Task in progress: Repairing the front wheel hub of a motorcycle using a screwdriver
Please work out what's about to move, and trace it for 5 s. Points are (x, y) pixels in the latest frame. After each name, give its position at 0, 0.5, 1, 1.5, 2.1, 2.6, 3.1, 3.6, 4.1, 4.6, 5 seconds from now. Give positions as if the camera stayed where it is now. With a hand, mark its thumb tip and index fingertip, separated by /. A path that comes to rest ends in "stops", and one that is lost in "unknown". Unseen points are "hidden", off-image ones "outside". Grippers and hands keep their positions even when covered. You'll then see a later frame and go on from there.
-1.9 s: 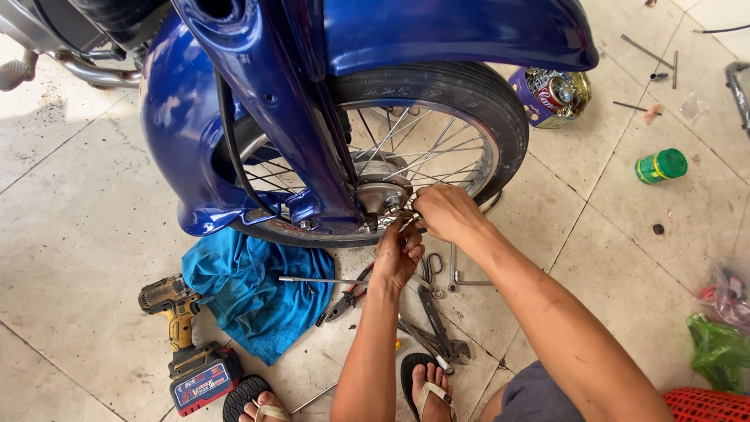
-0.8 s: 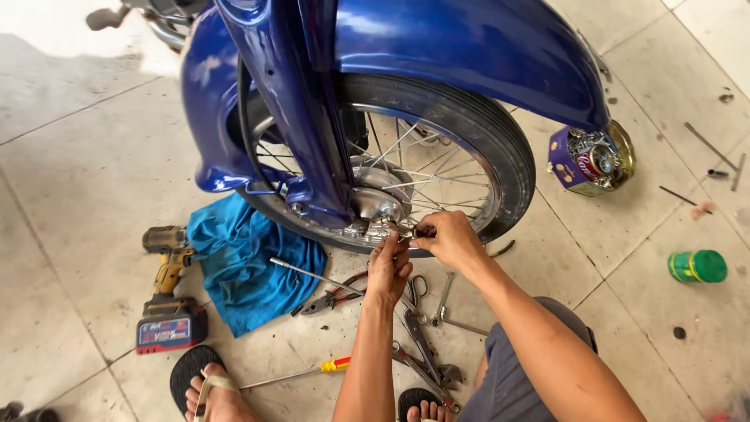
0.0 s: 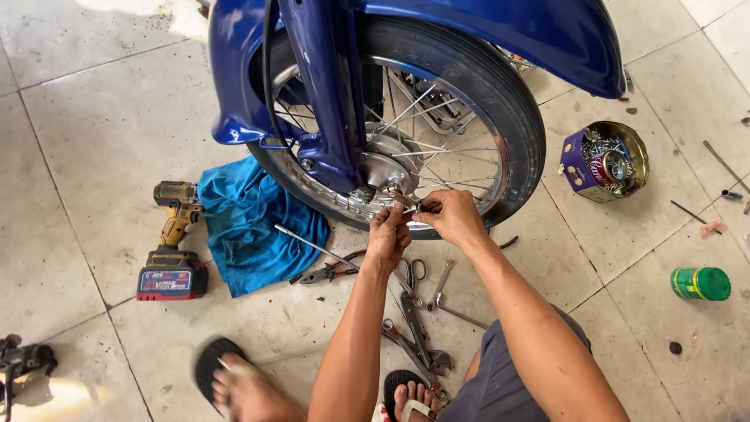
small metal hub fitting: (412, 206) (405, 212) (404, 215) (400, 214) (402, 218) (399, 212) (401, 214) (398, 212) (403, 207) (397, 217) (397, 225)
left hand: (398, 198)/(397, 211) (394, 208)/(396, 214) (391, 209)/(399, 220) (391, 218)/(399, 230) (395, 217)/(390, 225) (371, 211)/(375, 220) (375, 215)/(378, 226) (376, 211)/(379, 222) (378, 201)/(383, 209) (380, 206)/(385, 214) (386, 228)/(403, 232)
right hand: (417, 221)/(422, 207) (411, 226)/(415, 211) (406, 230)/(413, 217) (398, 224)/(406, 215) (406, 227)/(407, 216) (400, 220)/(406, 208) (403, 220)/(408, 211) (401, 220)/(408, 209) (412, 213)/(414, 205) (403, 225)/(405, 217) (396, 235)/(401, 224)

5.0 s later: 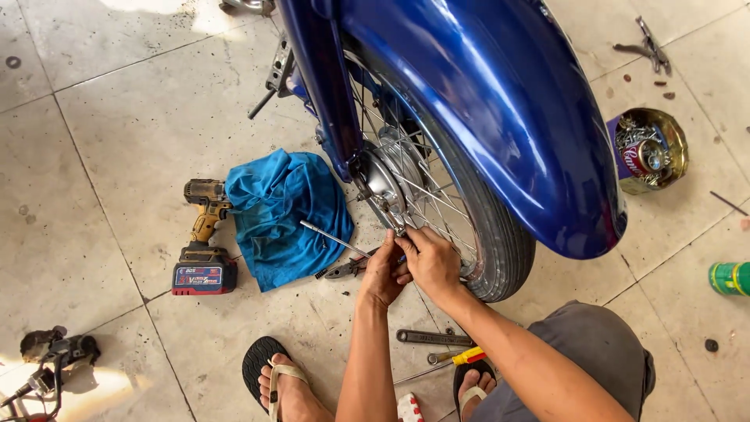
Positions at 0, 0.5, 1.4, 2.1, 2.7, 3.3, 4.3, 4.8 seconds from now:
yellow-handled screwdriver: (450, 362) (450, 362) (454, 368) (460, 303) (417, 272) (416, 259) (426, 263) (431, 260)
left hand: (388, 231)/(407, 237) (390, 233)/(403, 249) (382, 227)/(404, 234) (380, 229)/(403, 238) (378, 229)/(401, 238) (381, 228)/(407, 236) (388, 224)/(392, 229) (390, 226)/(392, 225)
right hand: (397, 240)/(404, 229) (404, 251)/(403, 232) (448, 370)/(447, 367) (493, 359)/(502, 321) (451, 308)/(459, 271) (445, 296)/(445, 250) (457, 297)/(455, 261) (458, 293)/(461, 264)

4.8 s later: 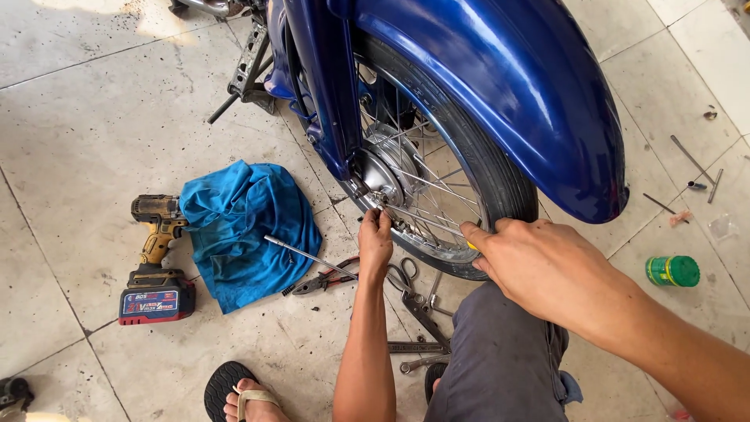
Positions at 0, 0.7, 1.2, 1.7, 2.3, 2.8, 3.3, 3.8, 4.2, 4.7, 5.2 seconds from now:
small metal hub fitting: (382, 215) (391, 223) (400, 221) stops
left hand: (386, 212)/(385, 212) (383, 211)/(390, 211) (396, 233)/(391, 213) (397, 228)/(394, 214) (390, 227)/(393, 225) stops

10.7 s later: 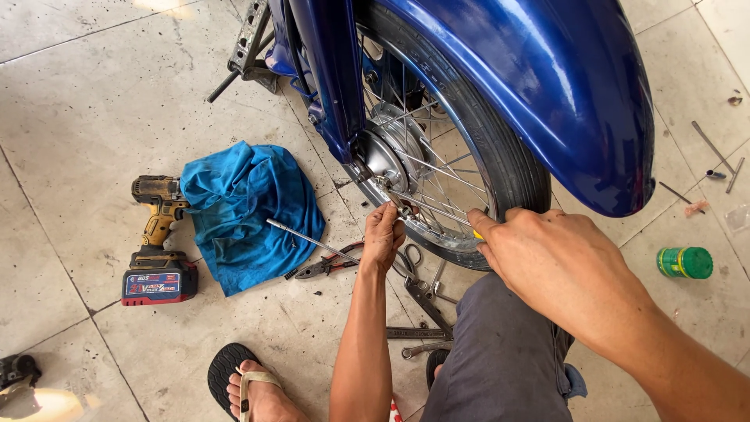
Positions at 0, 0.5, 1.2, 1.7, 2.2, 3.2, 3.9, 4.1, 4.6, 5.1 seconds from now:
right hand: (492, 248)/(491, 226) (496, 254)/(489, 221) (495, 258)/(487, 221) (489, 256)/(483, 218) (493, 258)/(485, 221) (492, 261)/(483, 229) (492, 261)/(487, 231) (491, 262)/(486, 231) (494, 260)/(487, 229) (482, 248)/(474, 217)

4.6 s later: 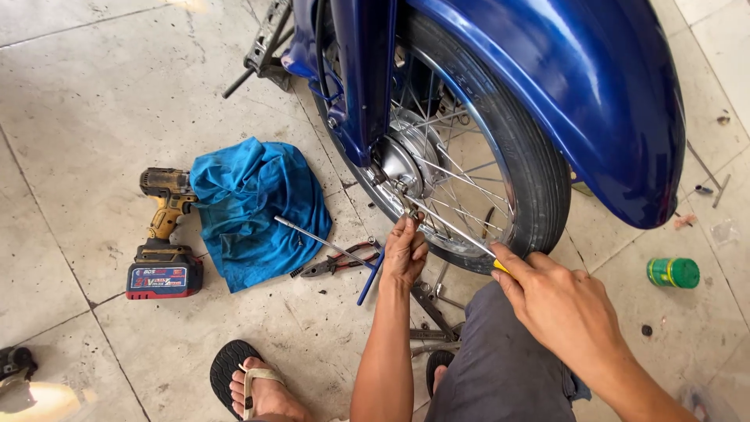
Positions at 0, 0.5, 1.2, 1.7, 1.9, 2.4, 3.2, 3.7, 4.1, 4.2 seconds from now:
left hand: (407, 219)/(411, 221) (392, 218)/(416, 216) (392, 214)/(412, 218) (389, 194)/(395, 198) (391, 194)/(399, 198) (384, 216)/(382, 213) (413, 219)/(408, 212) (408, 216)/(401, 212) stops
right hand: (508, 276)/(501, 245) (497, 264)/(489, 233) (499, 277)/(494, 246) (501, 276)/(498, 248) (504, 274)/(497, 246) (503, 272)/(490, 246) (507, 265)/(495, 244) stops

